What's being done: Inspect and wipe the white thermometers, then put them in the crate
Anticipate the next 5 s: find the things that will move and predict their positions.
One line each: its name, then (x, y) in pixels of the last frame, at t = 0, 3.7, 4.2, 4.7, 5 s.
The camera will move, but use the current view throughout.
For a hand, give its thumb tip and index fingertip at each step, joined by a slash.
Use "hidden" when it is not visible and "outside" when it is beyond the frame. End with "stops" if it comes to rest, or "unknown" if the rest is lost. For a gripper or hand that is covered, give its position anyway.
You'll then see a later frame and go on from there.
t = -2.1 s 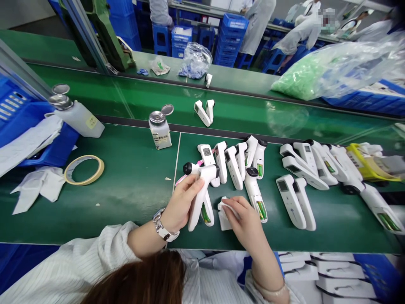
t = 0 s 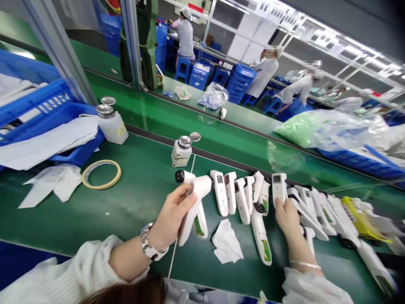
white thermometer: (280, 193) outside outside outside outside
right hand: (275, 198)/(274, 201) outside outside outside (307, 270)/(317, 255)

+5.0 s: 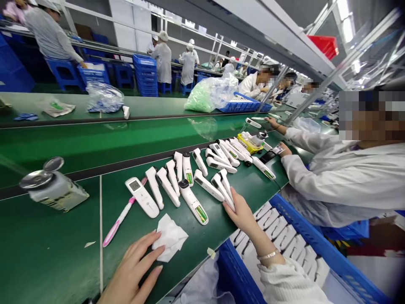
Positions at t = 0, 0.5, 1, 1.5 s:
pair of white thermometers: (224, 189) (232, 191) (132, 237) (130, 235)
left hand: (155, 268)/(166, 243) (142, 278)/(157, 255) (77, 241)/(110, 222) (67, 244)/(97, 227)
right hand: (224, 205)/(228, 189) (229, 204)/(228, 196) (135, 270)/(133, 249) (133, 265)/(141, 235)

